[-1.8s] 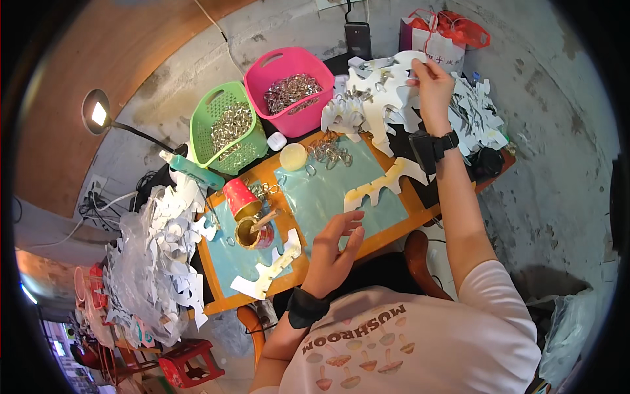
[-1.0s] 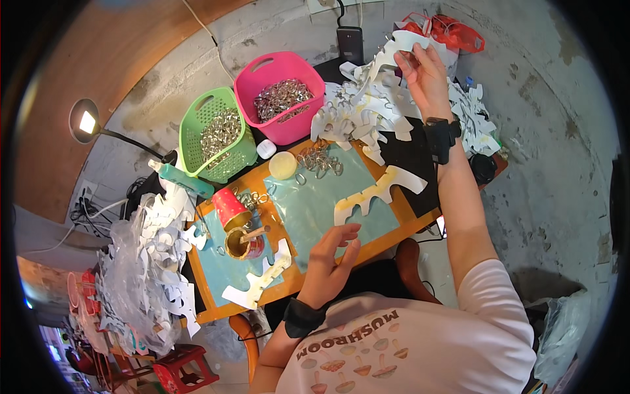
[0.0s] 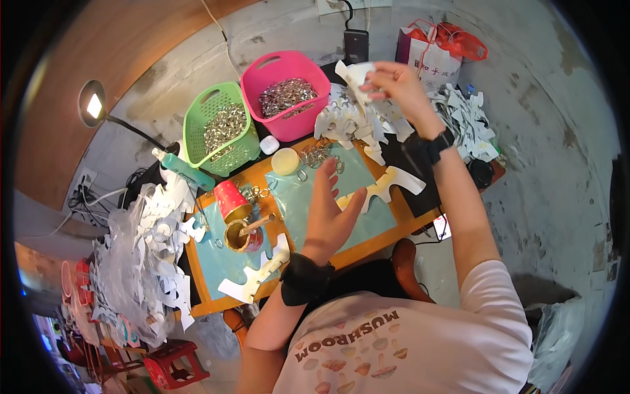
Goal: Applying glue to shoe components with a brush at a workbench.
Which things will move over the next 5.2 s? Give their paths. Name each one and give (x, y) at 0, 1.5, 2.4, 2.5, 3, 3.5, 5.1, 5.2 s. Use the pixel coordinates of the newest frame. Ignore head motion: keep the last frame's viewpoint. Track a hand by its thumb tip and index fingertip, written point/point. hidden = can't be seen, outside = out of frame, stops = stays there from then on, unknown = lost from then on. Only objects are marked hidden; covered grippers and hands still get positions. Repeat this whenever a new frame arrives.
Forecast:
white shoe piece with metal rings: (360, 83) (370, 77) (403, 98) (405, 99) hidden hidden hidden hidden
white notched shoe piece with glue spots: hidden (344, 177) (352, 243) (350, 245) (349, 256) (350, 271) (388, 115) (388, 118)
left hand: (356, 193)/(333, 163) (319, 208)/(314, 200) (327, 255)/(313, 231) (326, 257)/(312, 231) (315, 262)/(307, 235) (334, 259)/(328, 255) (233, 302)/(236, 295) (232, 303)/(232, 296)
right hand: (370, 77)/(364, 71) (380, 78)/(391, 61) (397, 82)/(408, 71) (395, 74)/(403, 72) (353, 246)/(358, 250) (336, 254)/(355, 260) (389, 121)/(391, 108) (395, 132)/(394, 117)

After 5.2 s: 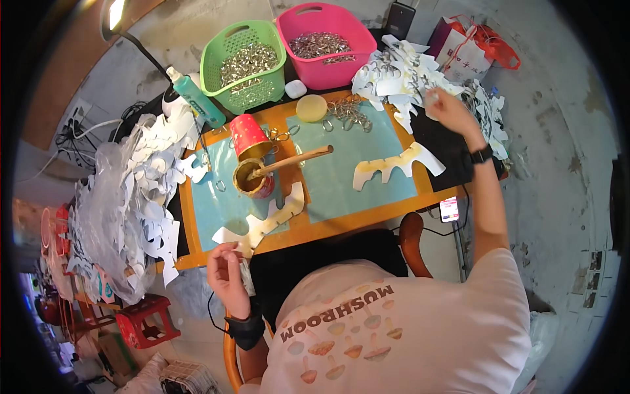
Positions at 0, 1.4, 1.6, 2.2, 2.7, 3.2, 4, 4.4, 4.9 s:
white notched shoe piece with yellow glue: (397, 163) (377, 170) (393, 151) (401, 148) stops
white notched shoe piece with yellow glue: (268, 224) (268, 224) (268, 224) (267, 223) (270, 222) (369, 187) (418, 176) stops
wooden glue brush: (291, 162) (291, 162) (291, 162) (291, 162) (291, 162) (291, 162) (291, 162) (291, 162) (254, 149)
left hand: (231, 254)/(232, 246) (221, 244)/(213, 237) (221, 245)/(213, 238) (220, 243)/(213, 236) (220, 243)/(214, 236) (216, 245)/(211, 237) (229, 243)/(224, 233) (194, 248)/(186, 242) (151, 233)/(153, 232)
right hand: (428, 107)/(429, 94) (424, 185)/(422, 147) (440, 154)/(439, 121) (309, 182)/(309, 157) (320, 192)/(323, 163) (426, 167)/(435, 138) (478, 139)/(479, 127) (384, 169)/(379, 139) (257, 145)/(258, 142)

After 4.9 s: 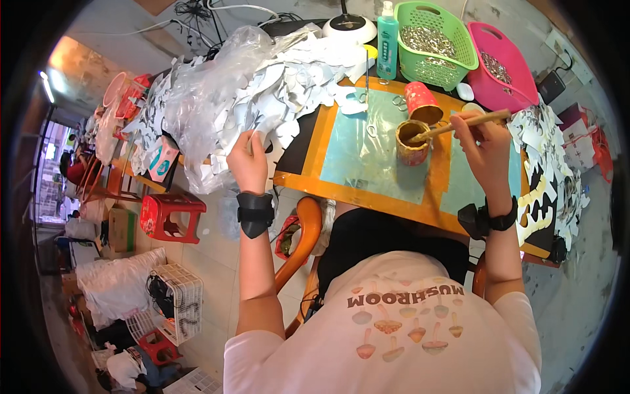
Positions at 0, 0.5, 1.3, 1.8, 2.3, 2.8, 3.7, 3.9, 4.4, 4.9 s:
white notched shoe piece: hidden hidden (377, 158) (420, 183) (410, 191) stops
wooden glue brush: (463, 124) (472, 151) (474, 143) (473, 137) (468, 136) (495, 120) (471, 99) (474, 109) (483, 53) (491, 77)
glue-crusted cup: (413, 143) (413, 143) (413, 143) (413, 143) (413, 143) (406, 123) stops
left hand: (266, 135)/(265, 135) (230, 85)/(229, 88) (343, 167)/(344, 158) (399, 184)/(388, 174) (409, 171)/(388, 128) (413, 138)/(391, 96) (415, 150)/(383, 93) (413, 142)/(386, 97) (400, 160)/(372, 103) (381, 175)/(374, 161)
right hand: (457, 121)/(455, 119) (472, 148)/(468, 143) (470, 139)/(465, 137) (469, 131)/(464, 130) (462, 133)/(459, 132) (497, 108)/(490, 110) (486, 80)/(481, 92) (501, 88)/(495, 99) (528, 97)/(518, 86) (545, 125)/(530, 118)

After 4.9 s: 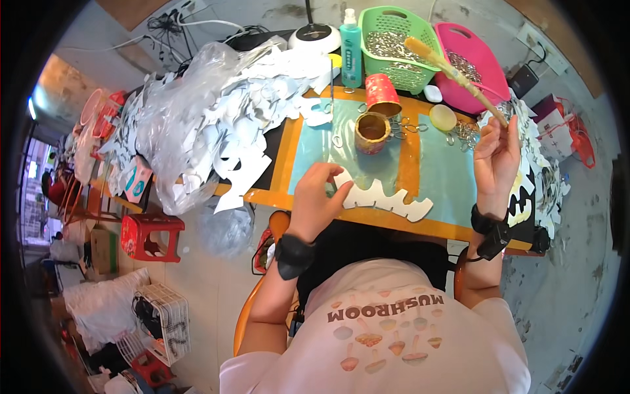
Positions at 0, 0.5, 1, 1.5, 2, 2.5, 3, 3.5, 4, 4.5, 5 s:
wooden glue brush: (458, 79) (426, 201) (417, 201) (430, 202) (449, 207) (473, 221) (446, 214) (440, 215) (448, 225) (517, 210) (416, 112)
left hand: (349, 186)/(340, 173) (325, 205)/(341, 192) (323, 200)/(342, 186) (325, 201)/(343, 186) (323, 201)/(342, 185) (323, 201)/(340, 186) (322, 200)/(339, 185) (322, 198)/(339, 185) (321, 199)/(338, 185) (327, 194)/(344, 171) (356, 164)/(341, 120)
right hand: (516, 122)/(499, 116) (456, 189)/(454, 198) (442, 187)/(440, 201) (459, 189)/(456, 204) (474, 195)/(471, 210) (504, 213)/(499, 224) (477, 221)/(475, 219) (467, 224)/(465, 218) (470, 234)/(473, 231) (546, 229)/(539, 225) (404, 109)/(410, 115)

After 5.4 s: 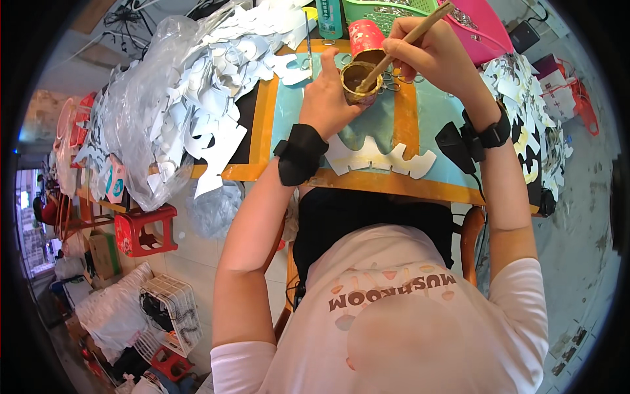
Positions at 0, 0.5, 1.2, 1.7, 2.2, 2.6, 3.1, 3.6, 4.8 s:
wooden glue brush: (406, 43) (436, 60) (492, 33) (431, 90) (531, 41) (435, 136) (416, 151) (421, 159) (431, 159)
left hand: (366, 105)/(337, 52) (362, 116)/(336, 57) (328, 154)/(301, 117) (327, 158)/(303, 125) (318, 160)/(311, 135) (309, 162)/(317, 142) (309, 159)/(323, 138) stops
right hand: (385, 42)/(397, 53) (462, 42)/(454, 47) (524, 66)/(512, 56) (470, 81)/(466, 87) (543, 86)/(535, 78) (478, 122)/(471, 135) (444, 134)/(440, 152) (451, 138)/(450, 160) (465, 141)/(460, 160)

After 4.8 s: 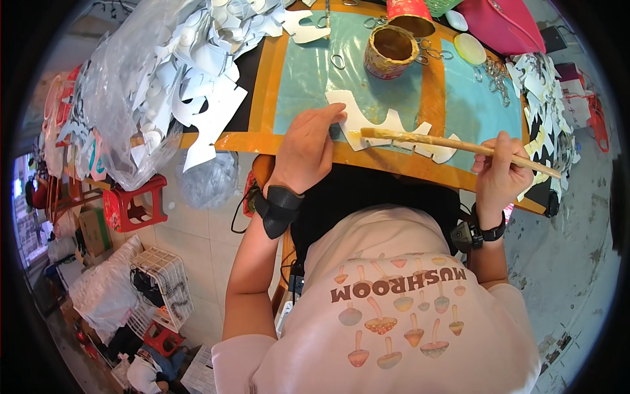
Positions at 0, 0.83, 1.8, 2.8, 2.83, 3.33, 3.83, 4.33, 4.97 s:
wooden glue brush: (461, 146) (475, 149) (471, 152) (504, 66) (500, 56) (485, 55) (540, 39) (473, 142) (468, 152)
right hand: (500, 134)/(492, 153) (513, 135)/(504, 159) (509, 136)/(500, 158) (552, 79)/(537, 81) (531, 56)/(518, 60) (525, 46)/(517, 53) (558, 83)/(545, 77) (509, 152)/(511, 145) (495, 162)/(504, 158)

